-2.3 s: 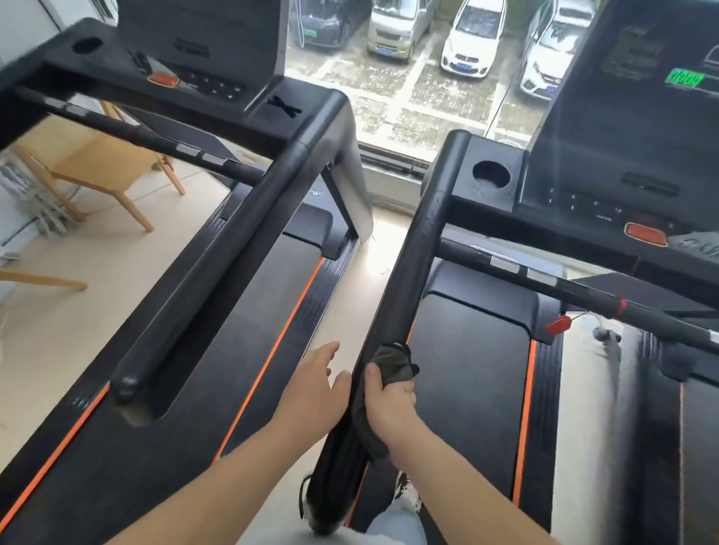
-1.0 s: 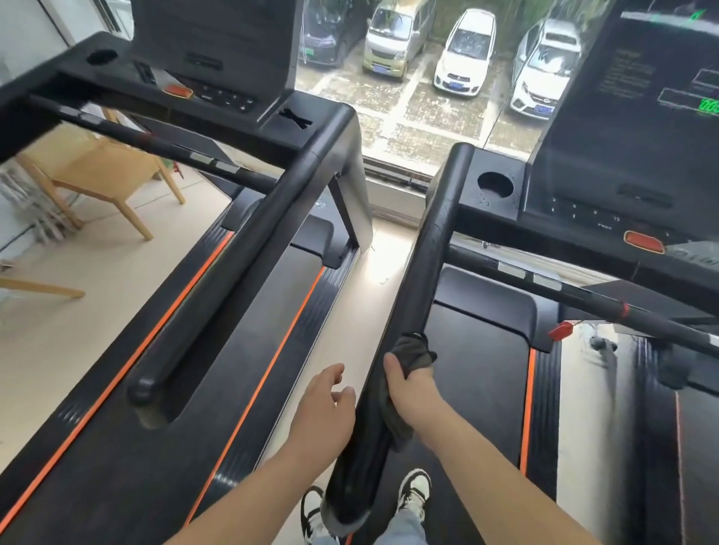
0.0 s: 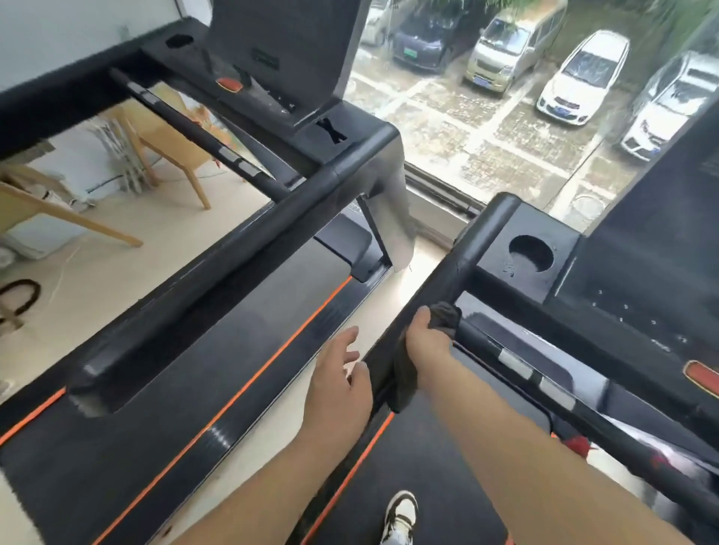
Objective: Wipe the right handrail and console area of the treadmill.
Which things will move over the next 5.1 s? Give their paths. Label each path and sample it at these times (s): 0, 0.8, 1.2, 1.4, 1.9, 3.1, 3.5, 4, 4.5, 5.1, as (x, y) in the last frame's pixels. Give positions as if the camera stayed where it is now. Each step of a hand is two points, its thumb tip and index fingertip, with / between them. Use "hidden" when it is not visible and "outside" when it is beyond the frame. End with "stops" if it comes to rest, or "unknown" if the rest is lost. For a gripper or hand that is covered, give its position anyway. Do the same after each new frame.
dark gray and green cleaning cloth: (424, 340) (400, 374) (444, 339) (507, 243) (480, 225) (547, 308) (528, 236) (536, 242) (543, 264) (525, 249)
left hand: (354, 363)/(360, 329) (346, 373)/(354, 363) (367, 341)/(379, 322) (395, 306)/(406, 285) (404, 291)/(410, 266) (556, 287)/(537, 287) (548, 205)/(530, 213) (550, 278)/(534, 263) (556, 238)/(536, 250) (514, 266)/(531, 259)
right hand: (421, 308)/(433, 339) (405, 346)/(415, 373) (453, 322)/(436, 331) (487, 275)/(503, 246) (456, 245)/(450, 234) (565, 253)/(531, 267) (606, 268)/(600, 249) (559, 310)/(574, 225) (559, 313)/(589, 232) (561, 315)/(582, 242)

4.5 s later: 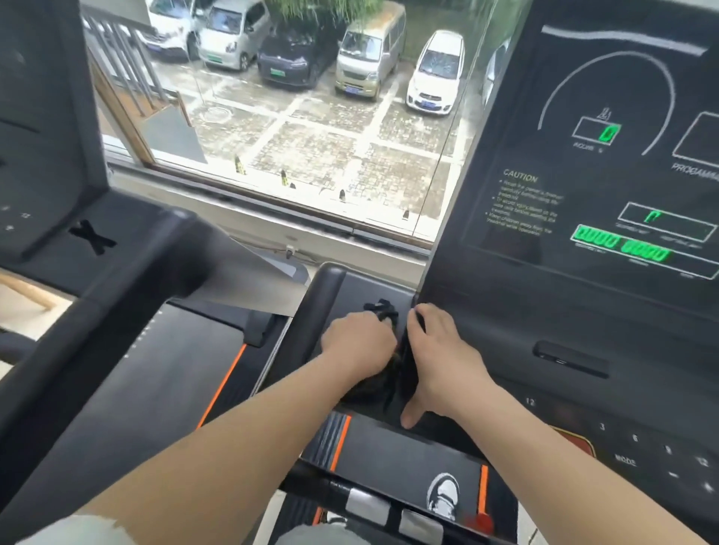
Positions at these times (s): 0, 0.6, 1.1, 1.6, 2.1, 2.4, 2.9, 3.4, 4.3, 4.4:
dark gray and green cleaning cloth: (379, 351) (356, 337) (381, 358) (313, 376) (361, 341) (386, 355) (380, 355) (363, 340) (353, 360) (380, 360)
left hand: (382, 319)/(371, 331) (349, 363)/(367, 345) (368, 331)/(362, 327) (305, 369)/(304, 360) (379, 371)/(369, 348) (393, 341)/(374, 346) (374, 361)/(379, 352) (364, 356)/(369, 339) (369, 385)/(350, 362) (398, 395)/(376, 372)
right hand: (399, 426)/(411, 306) (402, 428)/(408, 317) (402, 430)/(410, 329) (399, 425)/(410, 316) (403, 411)/(409, 325) (403, 408)/(409, 318) (406, 415)/(412, 340) (404, 412)/(412, 341) (400, 411)/(409, 335) (401, 408)/(410, 319)

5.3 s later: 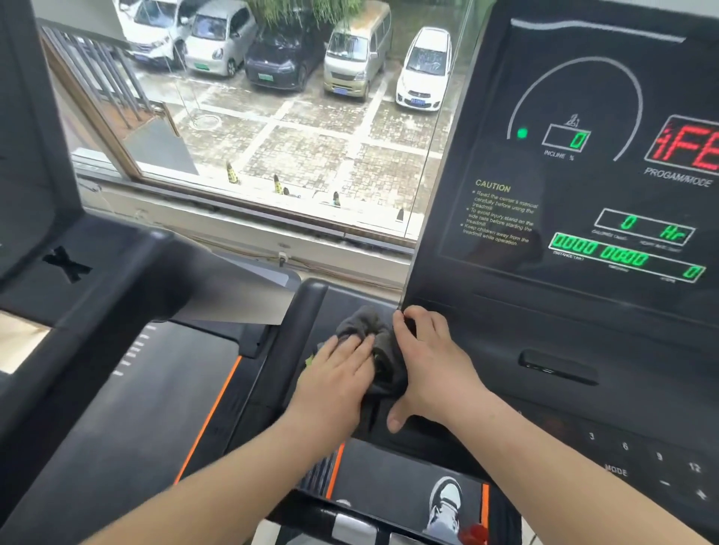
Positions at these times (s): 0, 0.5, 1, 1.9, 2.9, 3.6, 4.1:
dark gray and green cleaning cloth: (371, 346) (368, 346) (352, 302) (353, 313) (374, 345) (408, 488) (273, 471)
left hand: (350, 396)/(364, 361) (357, 394)/(370, 369) (332, 320)/(348, 294) (376, 357)/(381, 312) (368, 350)/(373, 308) outside/(417, 494) (268, 506)/(272, 486)
right hand: (386, 427)/(397, 307) (386, 427)/(398, 304) (385, 425)/(395, 302) (382, 419)/(406, 308) (384, 420)/(423, 320) (461, 518)/(472, 543) outside/(418, 521)

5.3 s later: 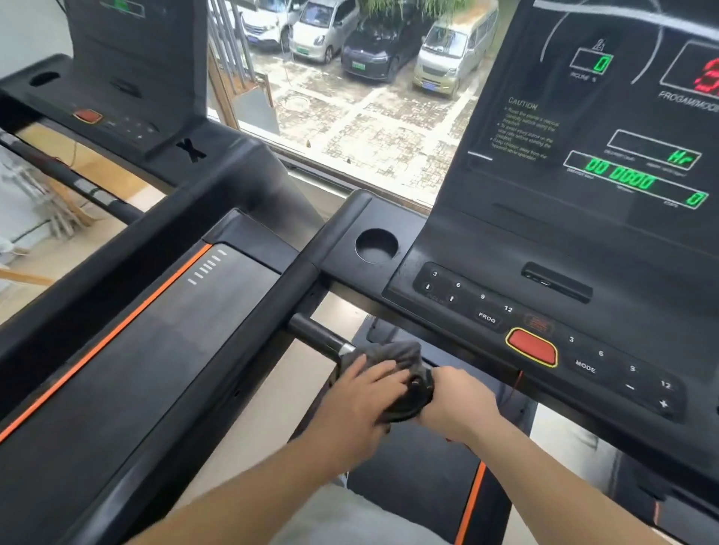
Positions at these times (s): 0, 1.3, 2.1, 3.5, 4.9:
dark gray and green cleaning cloth: (388, 376) (398, 358) (376, 349) (336, 374) (376, 351)
left hand: (374, 427)/(403, 387) (404, 368)/(398, 363) (363, 363)/(360, 357) (329, 368)/(327, 359) (378, 367)/(378, 363)
right hand: (410, 406)/(421, 400) (417, 411)/(427, 402) (412, 413)/(421, 400) (407, 415)/(413, 401) (418, 411)/(439, 388)

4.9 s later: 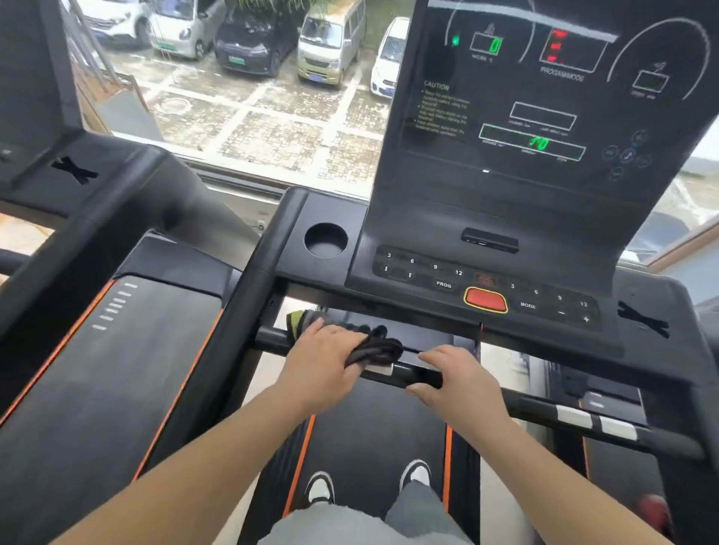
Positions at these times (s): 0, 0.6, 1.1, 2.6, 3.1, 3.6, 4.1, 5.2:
dark gray and green cleaning cloth: (354, 342) (364, 335) (386, 348) (464, 366) (408, 477) (454, 408) (510, 329) (512, 384)
left hand: (361, 356)/(358, 353) (379, 351)/(368, 359) (407, 366)/(402, 367) (471, 367)/(465, 371) (397, 460)/(399, 466) (447, 406)/(455, 397) (505, 359)/(514, 360) (526, 377)/(512, 377)
right hand: (407, 386)/(418, 359) (503, 422)/(518, 404) (512, 412)/(522, 404) (505, 411)/(516, 403) (501, 414)/(513, 403) (501, 410)/(516, 406) (523, 427)/(536, 407) (547, 419)/(561, 412)

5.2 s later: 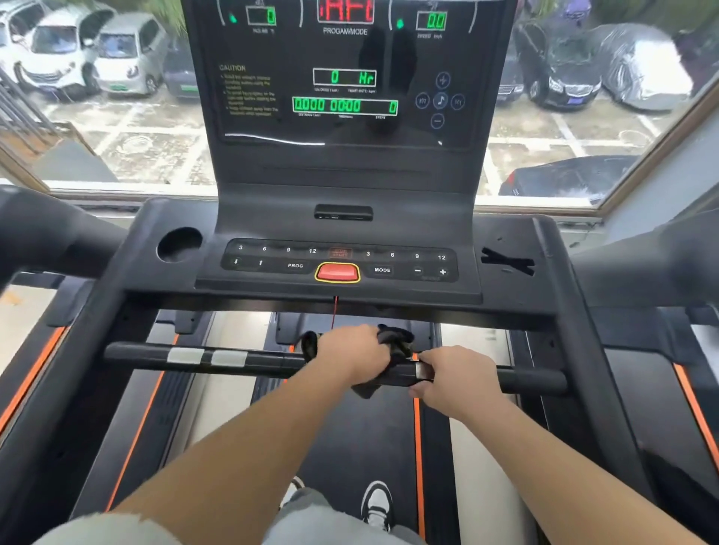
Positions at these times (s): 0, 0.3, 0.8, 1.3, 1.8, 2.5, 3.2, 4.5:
dark gray and green cleaning cloth: (376, 351) (368, 361) (360, 372) (362, 391) (385, 351) (390, 360) (376, 455) (405, 361)
left hand: (386, 340)/(379, 343) (365, 398)/(373, 374) (344, 440)/(361, 396) (349, 472)/(367, 418) (374, 340)/(367, 345) (372, 359)/(376, 345) (354, 433)/(362, 431) (415, 385)/(405, 369)
right hand: (408, 378)/(423, 369) (414, 376)/(425, 369) (425, 377)/(429, 376) (416, 377)/(429, 376) (410, 386)/(421, 377) (415, 382)/(421, 372) (411, 393)/(440, 383) (507, 386)/(505, 370)

